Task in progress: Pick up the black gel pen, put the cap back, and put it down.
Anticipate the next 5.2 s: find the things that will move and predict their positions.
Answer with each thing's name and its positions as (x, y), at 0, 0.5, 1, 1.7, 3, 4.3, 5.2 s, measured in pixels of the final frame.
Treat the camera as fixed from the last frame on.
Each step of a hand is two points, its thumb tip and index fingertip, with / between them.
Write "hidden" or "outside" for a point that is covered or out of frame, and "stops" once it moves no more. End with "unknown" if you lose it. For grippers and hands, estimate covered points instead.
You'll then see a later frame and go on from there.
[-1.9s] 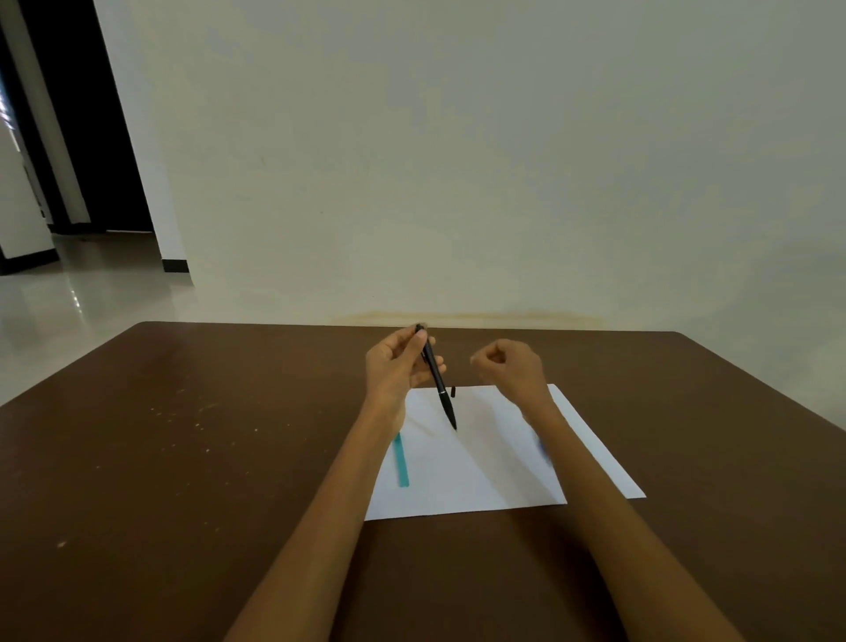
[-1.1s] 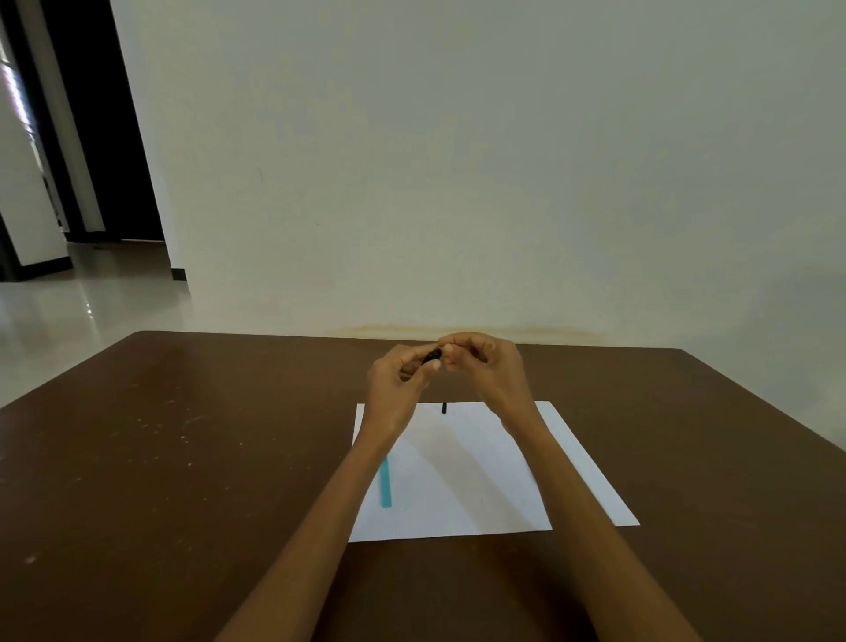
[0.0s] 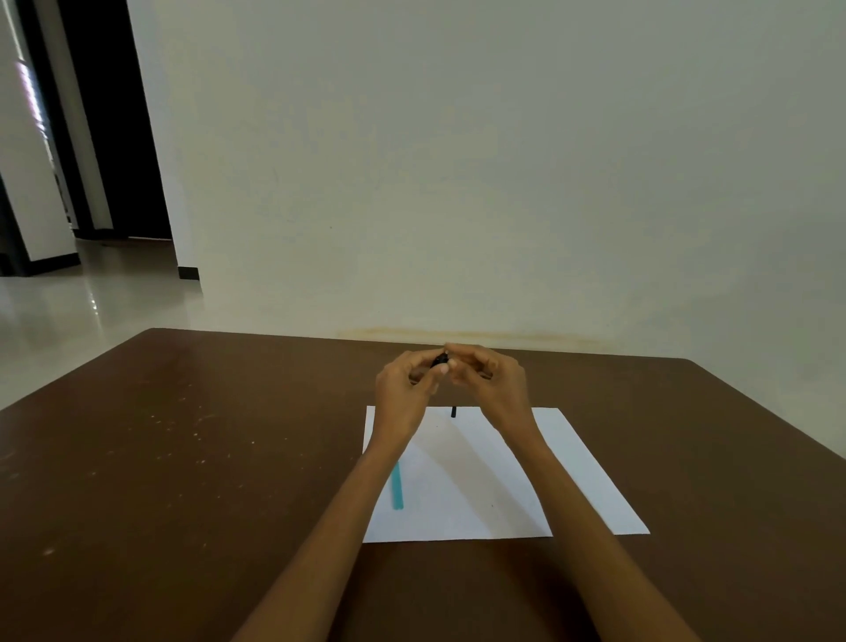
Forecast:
black pen: (431, 367) (424, 392) (430, 400) (441, 365) (509, 413) (506, 393) (503, 391)
small black pen cap: (453, 412) (462, 379) (470, 345) (453, 356) hidden hidden hidden
left hand: (445, 363)/(448, 350) (425, 350)/(424, 342) (444, 362)/(448, 351) (451, 365)/(455, 349) (395, 374)/(433, 371) (421, 386)/(454, 371) (421, 382)/(455, 366)
right hand: (451, 360)/(448, 345) (457, 406)/(453, 402) (475, 342)/(472, 328) (457, 349)/(457, 340) (534, 371)/(528, 388) (533, 361)/(532, 372) (531, 353)/(526, 365)

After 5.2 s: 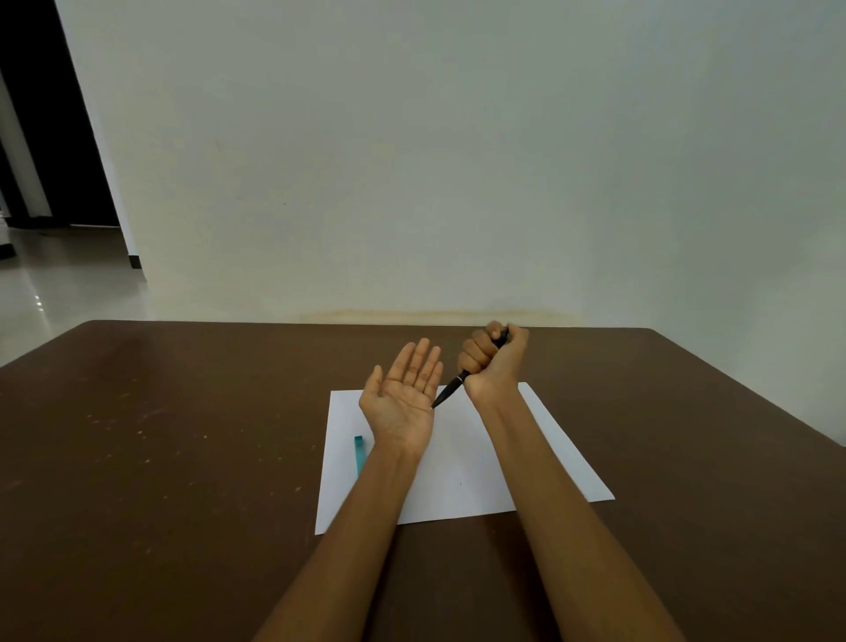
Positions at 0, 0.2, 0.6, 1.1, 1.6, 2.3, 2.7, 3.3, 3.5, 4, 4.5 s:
black pen: (471, 368) (469, 365) (471, 361) (468, 353) (467, 353) (471, 357) (472, 358) (474, 361) (475, 360) (459, 384) (441, 414)
left hand: (385, 364)/(420, 346) (385, 364)/(420, 344) (387, 364)/(421, 345) (388, 364)/(421, 345) (389, 363)/(422, 345) (390, 364)/(422, 346) (389, 365)/(421, 345) (390, 364)/(421, 345) (391, 363)/(422, 345) (409, 355)/(426, 344) (410, 370)/(419, 375)
right hand: (498, 329)/(493, 341) (496, 321)/(489, 333) (496, 315)/(492, 330) (494, 294)/(483, 322) (488, 301)/(487, 325) (498, 307)/(492, 329) (503, 308)/(493, 330) (504, 315)/(498, 333) (510, 309)/(497, 329) (460, 347)/(441, 348) (433, 388)/(432, 390)

